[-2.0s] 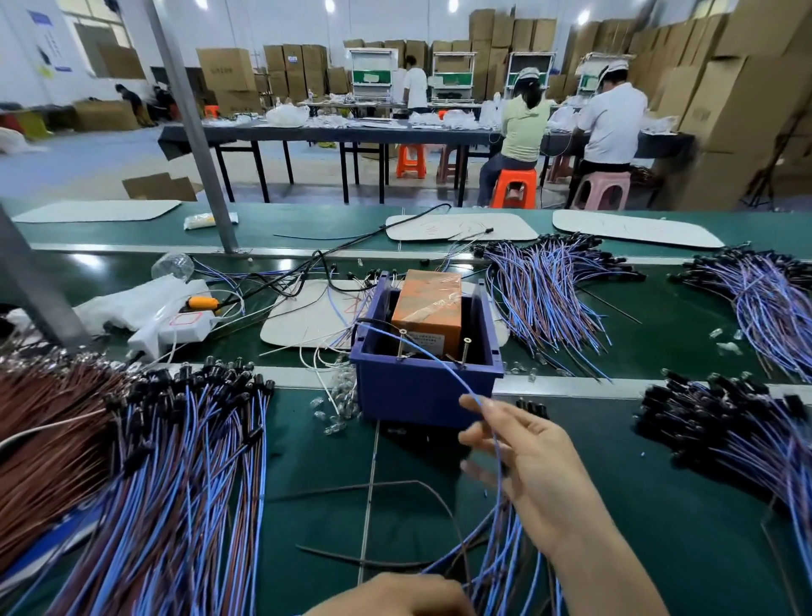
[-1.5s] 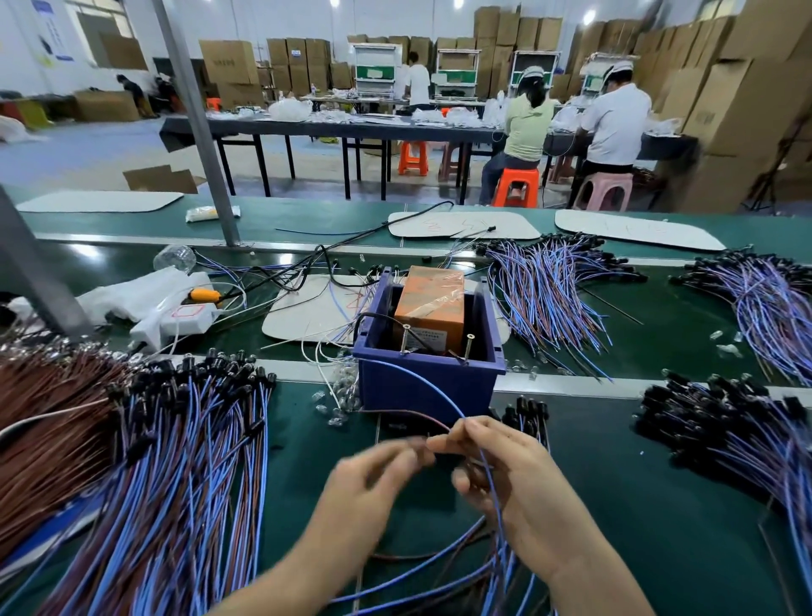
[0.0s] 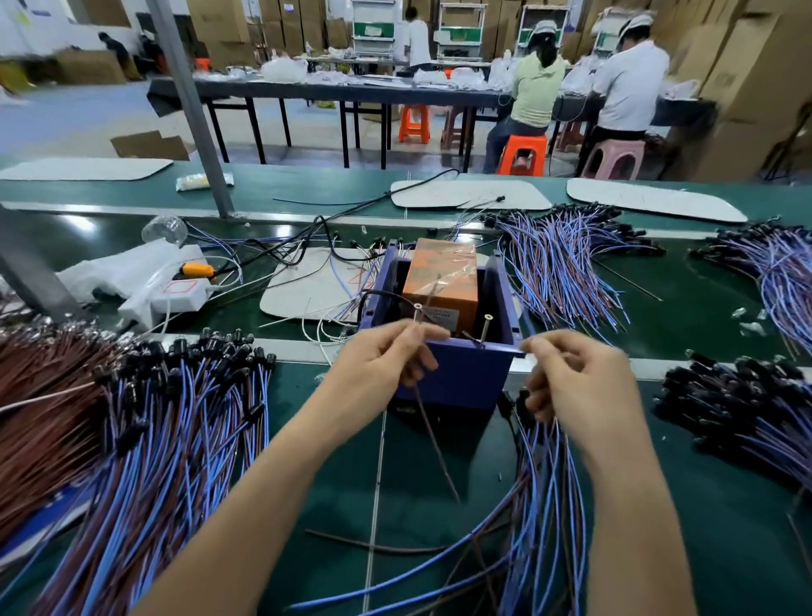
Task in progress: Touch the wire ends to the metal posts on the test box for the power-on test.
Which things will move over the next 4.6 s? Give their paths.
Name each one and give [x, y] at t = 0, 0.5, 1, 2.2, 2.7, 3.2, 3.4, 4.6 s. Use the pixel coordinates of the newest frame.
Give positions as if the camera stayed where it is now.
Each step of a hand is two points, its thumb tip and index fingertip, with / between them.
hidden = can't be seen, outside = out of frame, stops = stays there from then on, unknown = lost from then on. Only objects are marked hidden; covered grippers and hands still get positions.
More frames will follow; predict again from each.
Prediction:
small bulb with blue and brown wires: [514, 400] hidden hidden [456, 507] [455, 509] [454, 509] [449, 509] [416, 498]

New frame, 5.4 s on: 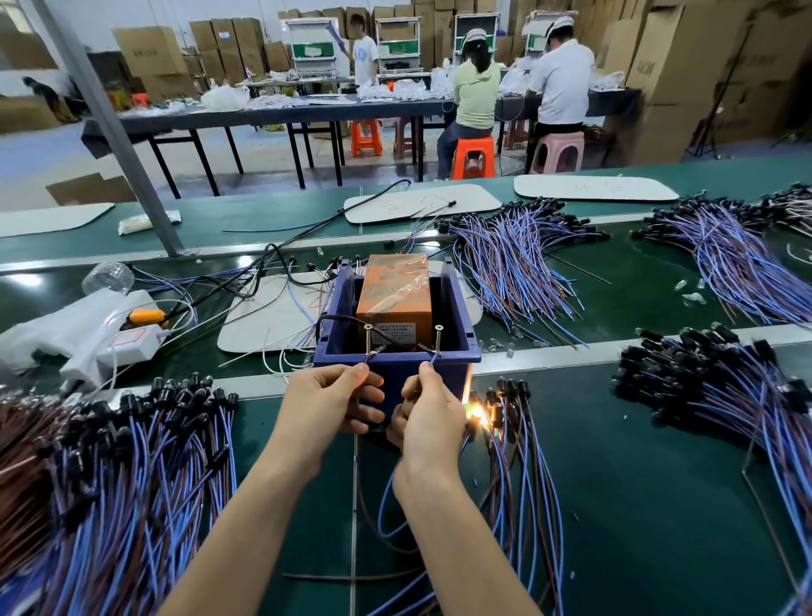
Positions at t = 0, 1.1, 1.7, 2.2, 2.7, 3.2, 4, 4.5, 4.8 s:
small bulb with blue and brown wires: [384, 523] [430, 501] [420, 526] [452, 523] [452, 523] [452, 523] [452, 523] hidden hidden
small bulb with blue and brown wires: hidden hidden hidden [227, 519] [466, 457] [479, 494] [492, 473] stops
left hand: [364, 366]/[381, 382] [347, 417]/[388, 432] [236, 457]/[240, 437] [249, 379]/[259, 344] [474, 600]/[500, 570] [400, 332]/[420, 307] [453, 379]/[478, 381] [443, 395]/[462, 409] [442, 383]/[459, 400]
right hand: [421, 365]/[405, 395] [460, 392]/[454, 427] [446, 434]/[465, 421] [482, 376]/[479, 386] [442, 330]/[418, 349] [446, 368]/[422, 390] [432, 357]/[433, 359] [430, 376]/[428, 386] [432, 368]/[429, 377]

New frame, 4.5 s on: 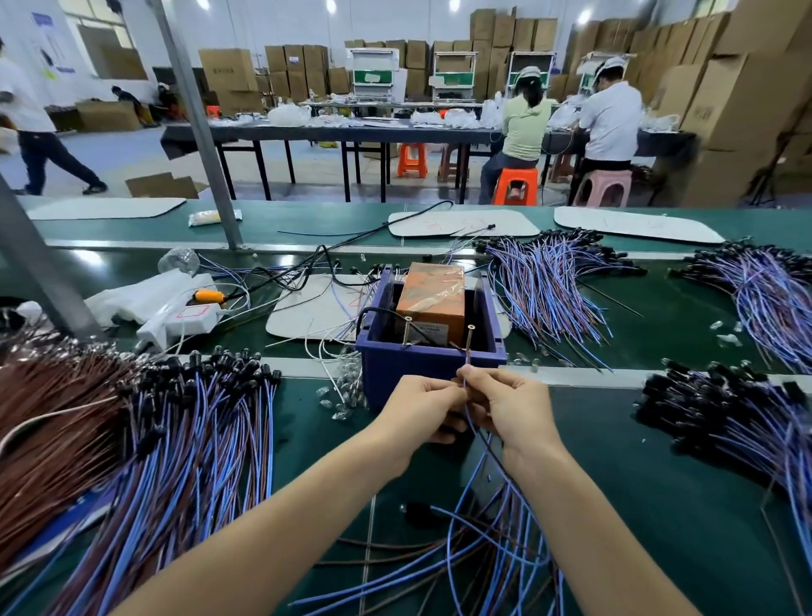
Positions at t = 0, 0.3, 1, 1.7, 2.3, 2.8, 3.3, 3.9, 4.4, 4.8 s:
small bulb with blue and brown wires: [500, 470] [505, 469] [478, 493] [482, 484] [513, 478] [474, 489] [515, 507] [510, 502] hidden hidden
small bulb with blue and brown wires: hidden hidden hidden hidden hidden hidden hidden [259, 463] [392, 435] [463, 394]
left hand: [468, 389]/[485, 403] [468, 378]/[483, 397] [409, 383]/[428, 392] [402, 372]/[421, 384] [452, 356]/[478, 362] [411, 367]/[411, 386] [373, 444]/[369, 469] [284, 408]/[289, 363] [398, 438]/[401, 371] [433, 419]/[442, 412]
right hand: [458, 370]/[456, 377] [460, 363]/[457, 370] [458, 364]/[452, 369] [458, 367]/[453, 372] [445, 383]/[429, 392] [410, 527]/[433, 510] [517, 405]/[525, 404] [493, 399]/[481, 404] [426, 376]/[409, 391] [564, 363]/[522, 377]

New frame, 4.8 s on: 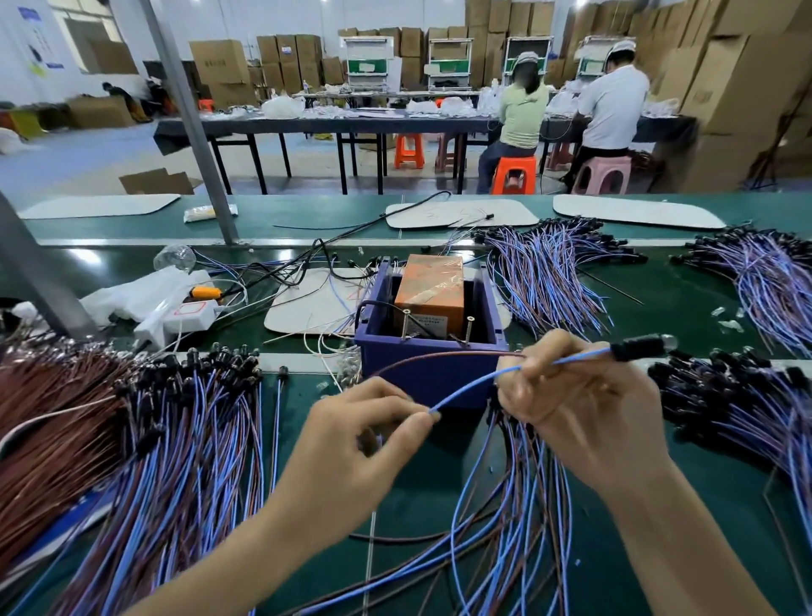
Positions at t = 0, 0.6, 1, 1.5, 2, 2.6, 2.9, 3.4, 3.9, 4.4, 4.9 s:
small bulb with blue and brown wires: [463, 387] [466, 411] [419, 410] [464, 479] [422, 472] [574, 211] [516, 391] [474, 481] [470, 474] stops
left hand: [433, 413]/[442, 406] [470, 437]/[491, 418] [374, 333]/[408, 324] [475, 403]/[499, 415] [468, 325]/[485, 325] [289, 185]/[310, 178] [348, 312]/[375, 311] [410, 364]/[428, 376] [406, 355]/[424, 366] [404, 351]/[425, 361] [402, 347]/[420, 362]
right hand: [565, 354]/[523, 369] [514, 417]/[466, 430] [500, 495]/[494, 540] [458, 323]/[444, 326] [460, 338]/[447, 338] outside [577, 299]/[560, 314] [489, 357]/[475, 373] [468, 364]/[452, 377] stops

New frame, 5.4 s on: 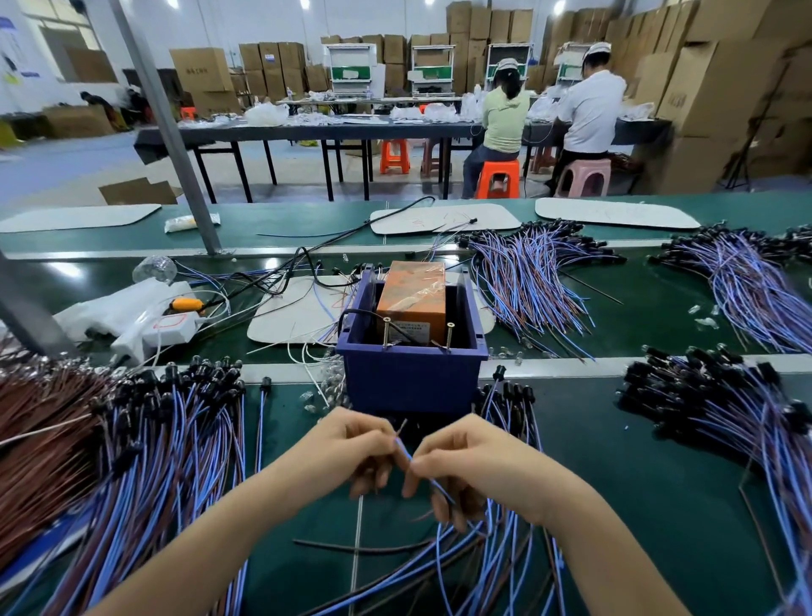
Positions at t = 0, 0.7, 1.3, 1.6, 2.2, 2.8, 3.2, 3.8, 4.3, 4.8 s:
small bulb with blue and brown wires: [450, 498] [465, 528] hidden hidden hidden hidden hidden hidden hidden hidden
small bulb with blue and brown wires: [259, 451] [258, 485] [408, 425] [460, 423] [481, 377] [457, 450] [438, 480] [457, 488] [416, 540] [415, 525]
left hand: [396, 443]/[411, 470] [263, 414]/[278, 392] [427, 460]/[446, 463] [423, 576]/[433, 589] [490, 267]/[489, 240] [482, 341]/[503, 349] [402, 352]/[420, 341] [352, 320]/[380, 315] [374, 382]/[393, 403] [380, 361]/[397, 379]
right hand: [412, 462]/[404, 492] [366, 472]/[369, 504] [400, 350]/[359, 361] [492, 304]/[459, 306] [481, 315]/[455, 357] [483, 343]/[480, 321] [505, 338]/[497, 341] [626, 289]/[616, 296] [483, 382]/[475, 396] [443, 378]/[434, 392]

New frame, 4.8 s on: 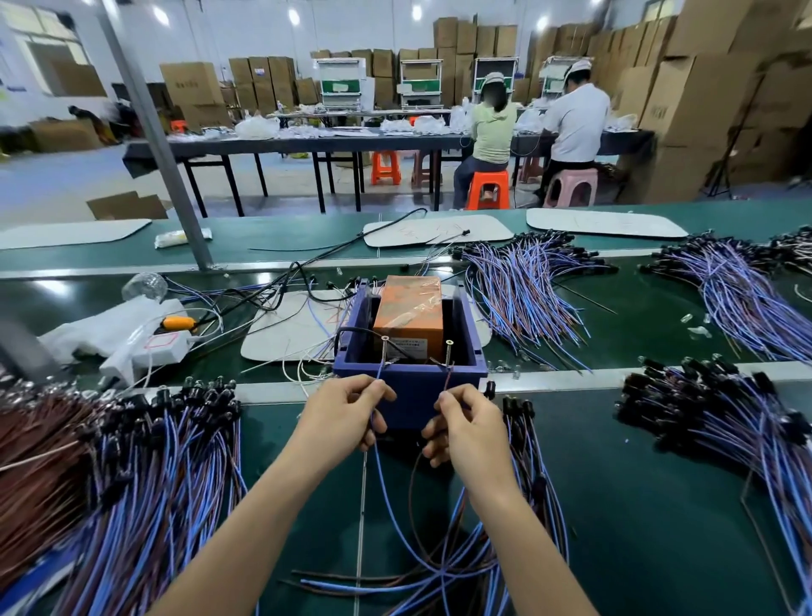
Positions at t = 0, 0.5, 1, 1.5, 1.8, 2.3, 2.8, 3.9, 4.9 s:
small bulb with blue and brown wires: [419, 552] [417, 553] [415, 551] [418, 558] [413, 581] [421, 581] [481, 520] hidden hidden
small bulb with blue and brown wires: hidden hidden hidden hidden hidden hidden hidden [448, 498] [491, 232]
left hand: [378, 380]/[396, 398] [381, 378]/[399, 398] [382, 371]/[397, 395] [391, 377]/[409, 395] [427, 436]/[440, 444] [329, 500]/[342, 492] [245, 464]/[281, 429] unknown
right hand: [443, 396]/[435, 411] [439, 399]/[430, 413] [440, 397]/[431, 411] [436, 402]/[424, 417] [420, 469]/[422, 482] [543, 461]/[547, 461] [491, 407]/[477, 408] [402, 373]/[376, 370] [510, 238]/[499, 255]

